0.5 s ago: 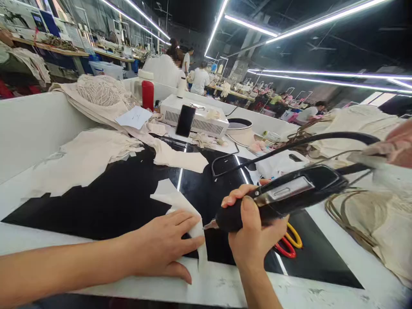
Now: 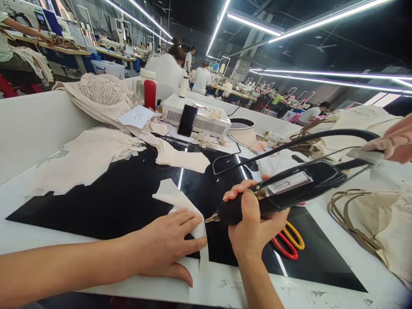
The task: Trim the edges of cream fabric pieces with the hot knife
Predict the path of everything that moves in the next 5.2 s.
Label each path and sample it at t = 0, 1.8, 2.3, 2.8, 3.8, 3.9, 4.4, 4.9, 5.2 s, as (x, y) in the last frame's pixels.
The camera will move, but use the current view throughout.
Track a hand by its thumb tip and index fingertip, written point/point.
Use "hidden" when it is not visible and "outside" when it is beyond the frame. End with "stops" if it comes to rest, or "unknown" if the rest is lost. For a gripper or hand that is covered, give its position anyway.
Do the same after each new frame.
black hot knife: (285, 191) (292, 193) (282, 191) (279, 195) (296, 211) (293, 210) (288, 208) stops
cream fabric piece: (188, 213) hidden hidden (187, 225) (185, 229) (185, 228) (187, 233) (180, 214) (180, 215)
right hand: (242, 186)/(264, 180) (263, 200)/(271, 199) (247, 200)/(259, 195) (234, 202)/(259, 196) (246, 209)/(265, 194) (245, 209)/(264, 194) (241, 206)/(261, 193) stops

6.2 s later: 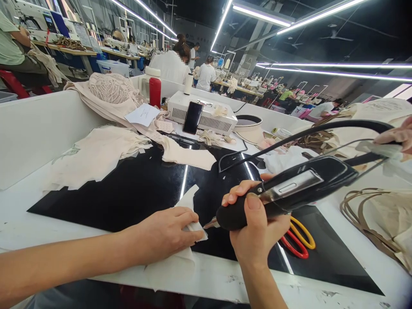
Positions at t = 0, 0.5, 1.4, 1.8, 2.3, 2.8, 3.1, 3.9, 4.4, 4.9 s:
black hot knife: (286, 191) (285, 190) (274, 183) (272, 182) (276, 178) (263, 172) (255, 168) (262, 174) (257, 172) (246, 166)
cream fabric piece: (192, 226) (192, 226) (191, 224) (187, 232) stops
left hand: (192, 236)/(203, 234) (193, 237)/(204, 234) (193, 239)/(201, 231) (189, 228)/(193, 221) (187, 230)/(195, 224) (187, 230)/(194, 224) (186, 230)/(194, 224) (186, 209)/(190, 211) (176, 223)/(185, 216) (176, 224)/(185, 217)
right hand: (245, 189)/(261, 179) (242, 187)/(260, 178) (234, 180)/(253, 172) (231, 182)/(252, 172) (235, 177)/(254, 170) (229, 171)/(246, 165) (224, 168)/(242, 160) (224, 173)/(243, 165) (222, 173)/(242, 165) (216, 166)/(235, 160)

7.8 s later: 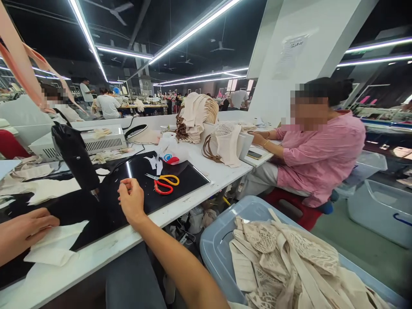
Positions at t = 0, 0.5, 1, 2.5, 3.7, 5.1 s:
cream fabric piece: hidden hidden (26, 249) outside (53, 193) (56, 191)
right hand: (119, 184)/(119, 183) (112, 189)/(112, 190) (58, 256)/(76, 231) (27, 215)/(44, 220) (90, 187)/(89, 186) (22, 253)/(13, 262)

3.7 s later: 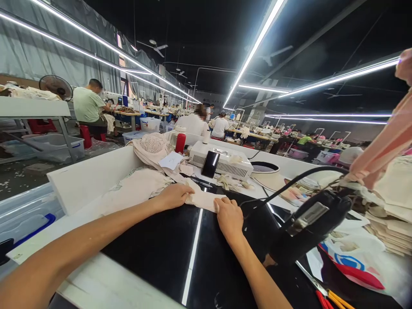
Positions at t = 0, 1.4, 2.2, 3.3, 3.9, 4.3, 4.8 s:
cream fabric piece: hidden (136, 192) (133, 192) (191, 273) (194, 274) (189, 283) (189, 290)
left hand: (186, 193)/(194, 194) (147, 175)/(145, 171) (141, 175)/(138, 172) (204, 252)/(210, 232) (219, 249)/(206, 252) (218, 255)/(204, 262) (211, 256)/(201, 265)
right hand: (218, 207)/(215, 203) (180, 252)/(171, 250) (176, 265)/(166, 266) (203, 256)/(197, 255) (207, 287)/(209, 276) outside outside

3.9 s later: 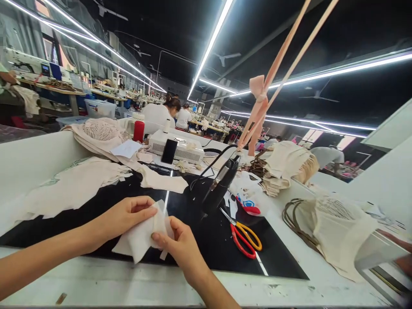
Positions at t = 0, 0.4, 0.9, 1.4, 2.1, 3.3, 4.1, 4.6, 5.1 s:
black hot knife: (220, 185) (220, 185) (220, 185) (220, 185) (217, 182) (205, 179) stops
cream fabric piece: (143, 233) (139, 241) (141, 248) (172, 245) (141, 243) (137, 248) stops
left hand: (162, 210)/(156, 218) (161, 214)/(155, 225) (159, 220)/(153, 229) (178, 232)/(182, 232) (184, 254)/(186, 240) (185, 251)/(187, 241) (185, 248)/(187, 238) stops
right hand: (150, 235)/(157, 233) (134, 266)/(145, 265) (135, 278)/(148, 278) (188, 257)/(189, 252) (206, 196)/(220, 179) (202, 184)/(208, 177) stops

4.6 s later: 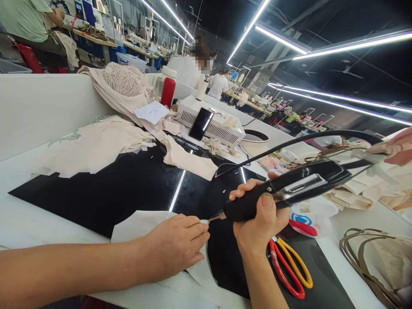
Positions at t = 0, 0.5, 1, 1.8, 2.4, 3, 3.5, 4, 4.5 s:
black hot knife: (286, 190) (288, 191) (289, 192) (285, 191) (286, 192) (285, 192) (282, 194) (341, 199) (377, 232)
cream fabric piece: (151, 227) (150, 226) (150, 226) (150, 227) (150, 227) (150, 226) (151, 227) (148, 221) (148, 209)
left hand: (206, 254)/(208, 236) (207, 255)/(207, 237) (207, 253)/(208, 236) (206, 253)/(207, 236) (205, 252)/(206, 236) (205, 250)/(205, 237) (204, 250)/(206, 237) (200, 245)/(206, 239) (199, 228)/(205, 222)
right hand: (262, 188)/(270, 177) (262, 191)/(271, 179) (261, 191)/(271, 179) (258, 188)/(268, 180) (259, 190)/(270, 179) (256, 190)/(268, 179) (257, 192)/(266, 179) (256, 187)/(261, 184) (284, 209)/(293, 198)

